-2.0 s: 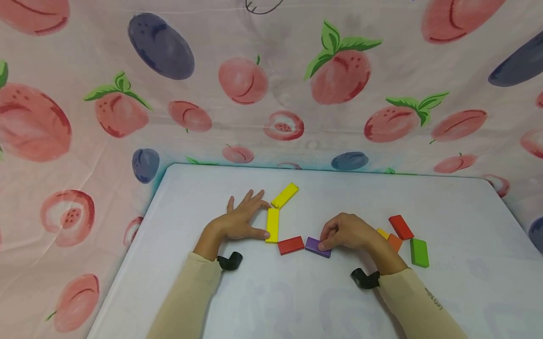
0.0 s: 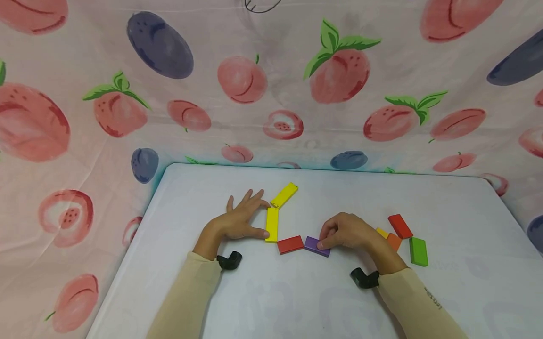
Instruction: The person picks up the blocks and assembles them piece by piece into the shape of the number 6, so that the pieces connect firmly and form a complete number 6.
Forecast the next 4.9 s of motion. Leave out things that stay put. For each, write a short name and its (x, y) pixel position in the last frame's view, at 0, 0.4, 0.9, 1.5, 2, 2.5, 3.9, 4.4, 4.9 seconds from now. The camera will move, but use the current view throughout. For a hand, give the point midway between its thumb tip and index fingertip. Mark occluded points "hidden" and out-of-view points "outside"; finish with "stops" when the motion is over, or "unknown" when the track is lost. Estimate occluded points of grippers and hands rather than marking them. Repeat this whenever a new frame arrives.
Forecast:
red rectangular block: (400, 226) (400, 226) (400, 226) (400, 226) hidden hidden (399, 226) (395, 221) (376, 231)
right hand: (320, 243) (321, 243) (320, 243) (322, 237) (353, 229) (381, 224) (398, 223) (391, 216) (372, 228)

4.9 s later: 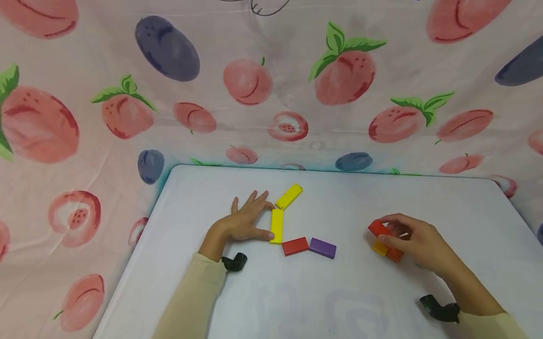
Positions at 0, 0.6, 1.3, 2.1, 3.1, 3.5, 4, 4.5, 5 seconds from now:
red rectangular block: (382, 233) (361, 253) (351, 270) (350, 273) (347, 273) (345, 272) stops
right hand: (378, 230) (357, 249) (345, 265) (346, 267) (344, 267) stops

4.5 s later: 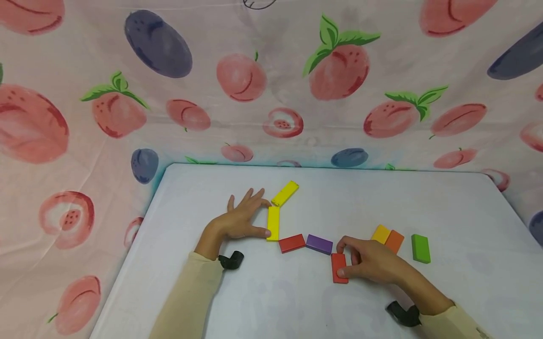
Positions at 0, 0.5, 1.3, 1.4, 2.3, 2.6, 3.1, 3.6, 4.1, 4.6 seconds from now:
right hand: (338, 263) (337, 263) (337, 264) (337, 264) (336, 264) (337, 264) (336, 264) (338, 258) (355, 249) (404, 228)

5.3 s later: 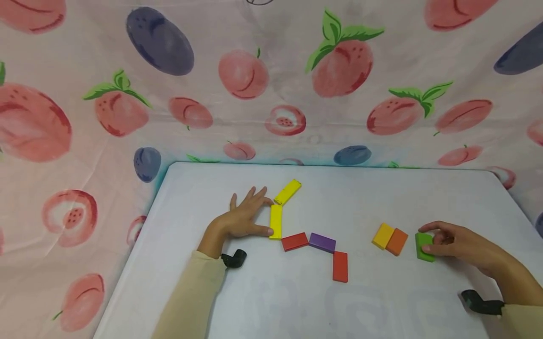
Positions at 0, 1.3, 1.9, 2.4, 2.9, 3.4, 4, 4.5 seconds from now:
green rectangular block: (425, 247) (425, 250) (427, 250) (418, 247) (405, 250) (382, 260) (360, 271) (346, 273)
right hand: (421, 238) (423, 243) (424, 241) (416, 239) (406, 245) (384, 254) (363, 264) (349, 267)

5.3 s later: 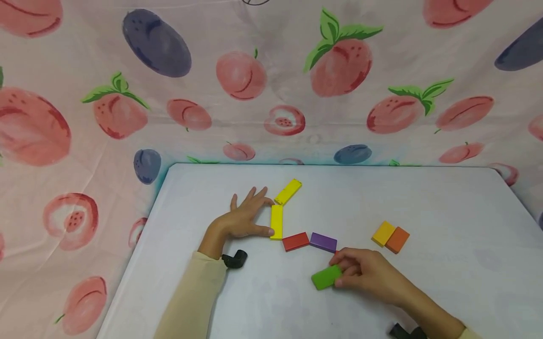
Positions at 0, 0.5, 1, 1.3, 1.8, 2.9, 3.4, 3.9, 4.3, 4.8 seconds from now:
green rectangular block: (327, 277) (323, 278) (323, 281) (322, 283) (323, 285) stops
right hand: (332, 273) (331, 279) (330, 283) (331, 287) stops

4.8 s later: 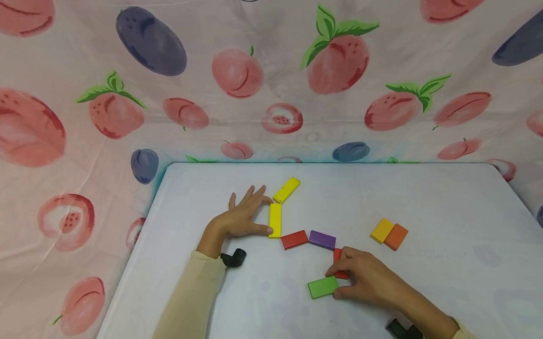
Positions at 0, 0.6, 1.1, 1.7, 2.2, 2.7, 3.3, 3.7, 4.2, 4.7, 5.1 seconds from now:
right hand: (330, 287) (329, 286) (331, 284) (339, 273) (355, 259) (377, 239) (397, 228) (401, 230) (396, 234) (396, 238) (398, 238)

